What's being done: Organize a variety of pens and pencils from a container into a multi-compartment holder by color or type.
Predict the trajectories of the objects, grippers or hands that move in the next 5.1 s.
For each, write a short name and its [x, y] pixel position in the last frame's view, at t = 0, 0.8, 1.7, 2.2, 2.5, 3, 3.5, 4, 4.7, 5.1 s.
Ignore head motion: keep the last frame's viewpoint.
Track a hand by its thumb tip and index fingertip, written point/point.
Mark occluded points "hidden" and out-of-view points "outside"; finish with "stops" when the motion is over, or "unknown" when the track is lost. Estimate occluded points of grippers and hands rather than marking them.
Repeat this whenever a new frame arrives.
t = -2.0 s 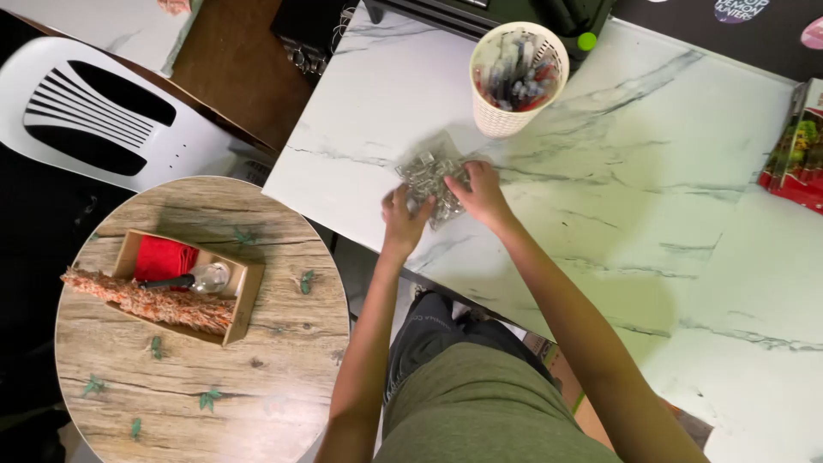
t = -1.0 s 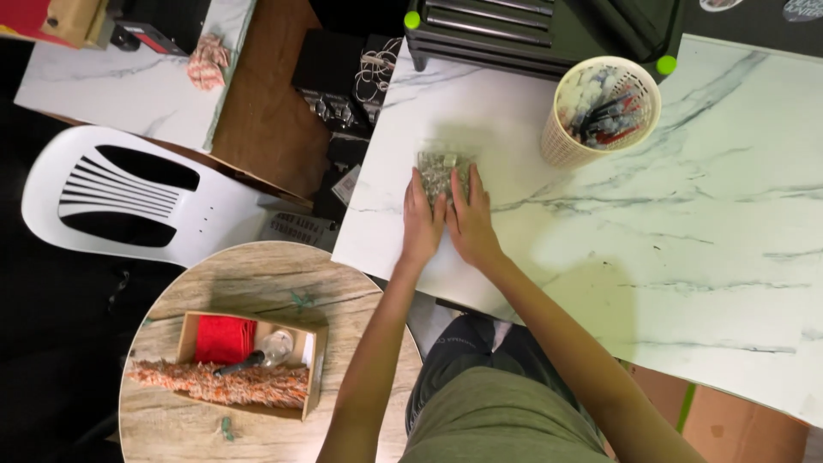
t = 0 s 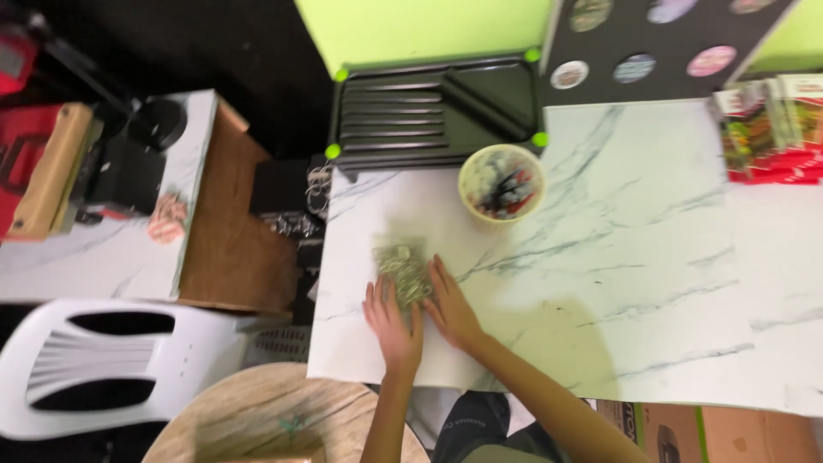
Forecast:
left hand: [415, 304]/[392, 279] [779, 372]/[811, 357] outside outside outside outside outside [787, 347]/[785, 335] [679, 346]/[671, 315] [587, 282]/[563, 252]
right hand: [424, 302]/[433, 262] outside outside outside outside outside outside outside [706, 401]/[733, 361] [629, 306]/[651, 250]

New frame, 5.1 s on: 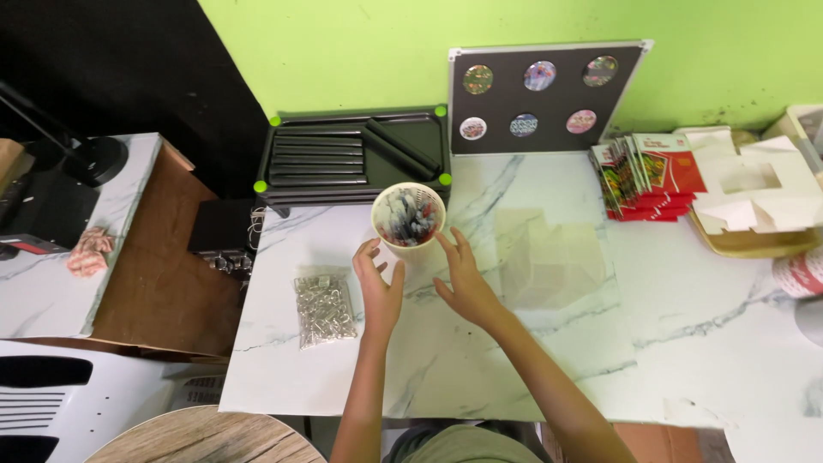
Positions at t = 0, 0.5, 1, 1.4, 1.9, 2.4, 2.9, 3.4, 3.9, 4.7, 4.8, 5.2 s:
cream mesh pen cup: [409, 219] [412, 245] [425, 276] [424, 280] [414, 288] [414, 288] [414, 288] [414, 288] [414, 288] [420, 298] [419, 296] [411, 294]
translucent multi-compartment pen holder: [547, 258] [547, 258] [547, 258] [547, 258] [547, 258] [547, 258] [530, 281] [515, 260] [519, 257] [499, 256] stops
pair of black pens: hidden hidden hidden hidden hidden [521, 300] [570, 312] [532, 265] [535, 291] [473, 275] stops
left hand: [402, 265]/[378, 239] [433, 281]/[395, 243] [437, 322]/[405, 265] [439, 326]/[403, 263] [448, 316]/[442, 290] [484, 303]/[467, 242] [512, 321]/[528, 256] [490, 286]/[501, 228] [497, 290]/[502, 226] [439, 303]/[440, 251] [426, 311]/[425, 266] [395, 307]/[411, 273]
right hand: [433, 283]/[438, 232] [434, 279]/[439, 261] [441, 299]/[437, 275] [441, 299]/[436, 285] [440, 303]/[434, 287] [546, 329]/[543, 311] [604, 346]/[603, 328] [553, 300]/[550, 290] [557, 339]/[551, 327] [500, 308]/[495, 279] [488, 318]/[482, 296] [426, 318]/[414, 312]

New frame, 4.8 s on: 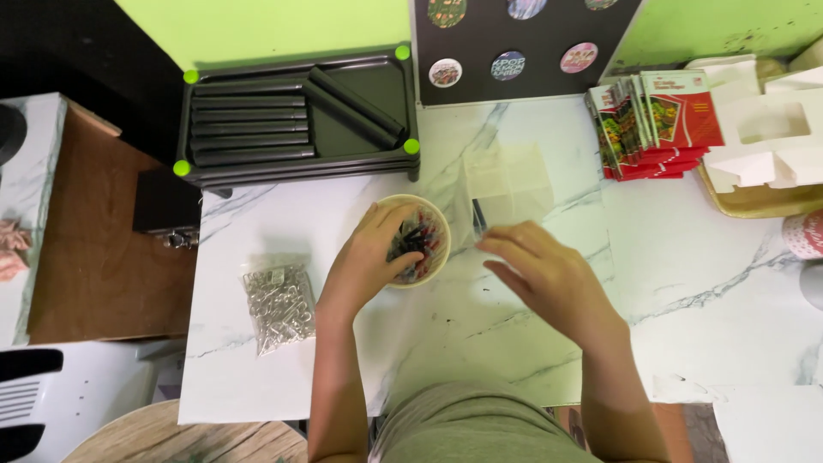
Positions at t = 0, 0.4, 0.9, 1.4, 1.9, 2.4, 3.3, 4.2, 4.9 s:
pair of black pens: hidden [400, 240] [452, 257] [502, 238] [514, 239] [516, 245] [481, 218] [481, 218] hidden
black pens: hidden hidden hidden hidden hidden hidden hidden [402, 233] [491, 241]
left hand: [418, 259]/[413, 208] [382, 257]/[397, 218] [414, 246]/[418, 198] [489, 255]/[482, 181] [478, 248]/[470, 161] [474, 248]/[477, 171] [393, 218]/[386, 184] [390, 216]/[386, 195] [409, 217]/[408, 187]
right hand: [488, 268]/[482, 244] [418, 265]/[404, 259] [504, 301]/[484, 270] [555, 301]/[539, 275] [563, 293]/[547, 270] [558, 297]/[539, 271] [413, 259]/[403, 243] [417, 254]/[411, 244] [551, 300]/[525, 266]

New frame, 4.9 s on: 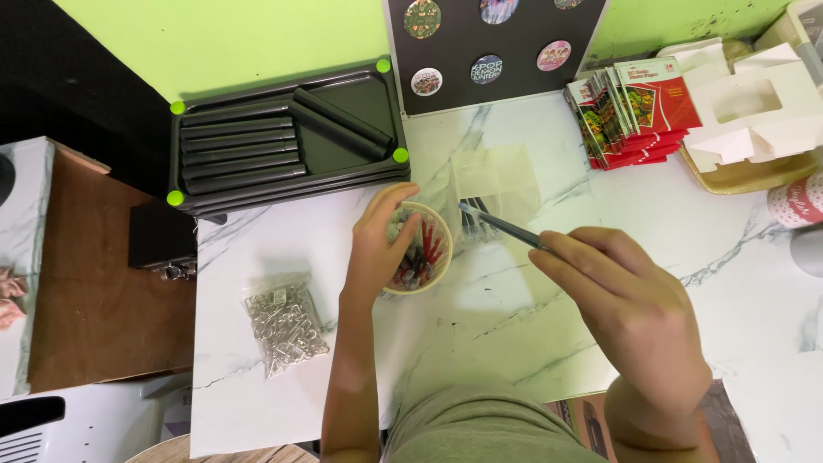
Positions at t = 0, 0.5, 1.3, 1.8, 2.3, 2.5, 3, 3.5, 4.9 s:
black pens: [507, 228] [492, 215] hidden hidden hidden hidden hidden hidden hidden
black pens: hidden hidden hidden [387, 259] [416, 251] [491, 211] [480, 205] hidden hidden
left hand: [418, 217]/[415, 187] [456, 224]/[476, 190] [379, 226]/[377, 203] [374, 223]/[376, 203] [380, 222]/[386, 205] [448, 244]/[428, 182] [495, 240]/[472, 168] [417, 213]/[408, 177] [381, 218]/[393, 205]
right hand: [572, 281]/[544, 248] [518, 252]/[494, 226] [405, 255]/[387, 234] [398, 269]/[384, 254] [439, 263]/[438, 245] [531, 251]/[529, 228] [501, 232]/[483, 213] [457, 291]/[437, 276] [450, 268]/[443, 246]

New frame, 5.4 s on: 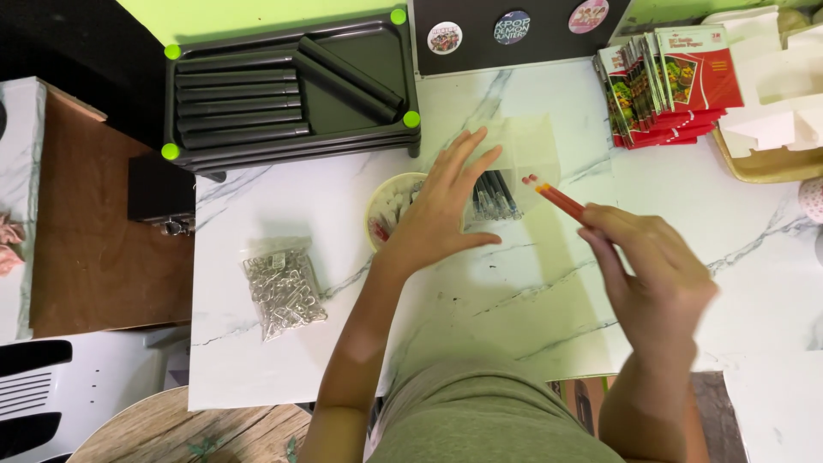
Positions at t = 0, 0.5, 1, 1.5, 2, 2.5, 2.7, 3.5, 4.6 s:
pair of red pens: [562, 202] [519, 183] [524, 193] stops
pair of red pens: hidden hidden hidden hidden hidden hidden hidden [576, 197] [545, 191]
left hand: [503, 244]/[501, 148] [474, 223]/[492, 140] [463, 201]/[491, 142] [434, 185]/[476, 146] stops
right hand: [581, 224]/[592, 214] [516, 202]/[517, 183] [460, 272]/[441, 254] [449, 227]/[446, 204] [452, 242]/[448, 223] [447, 244]/[444, 236] [443, 244]/[432, 228] [612, 217]/[606, 203] [450, 239]/[451, 227]

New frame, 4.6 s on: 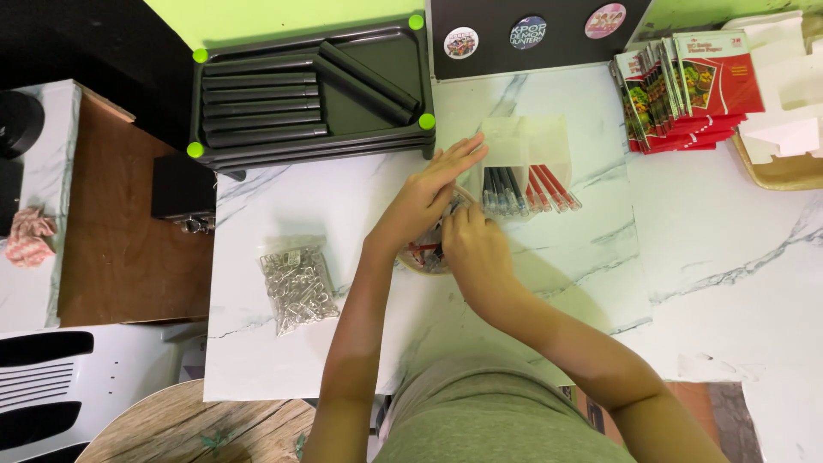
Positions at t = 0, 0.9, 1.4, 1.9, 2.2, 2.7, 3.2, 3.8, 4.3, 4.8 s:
pair of red pens: hidden hidden hidden hidden [458, 262] [610, 217] [557, 188] [546, 182] hidden hidden
right hand: [460, 237]/[461, 225] [459, 246]/[460, 236] [456, 256]/[456, 248] [459, 256]/[459, 257] [494, 283]/[465, 261] [680, 277]/[680, 239] [600, 229]/[577, 201] [545, 241]/[535, 209] [418, 259]/[410, 242] [408, 256]/[406, 241]

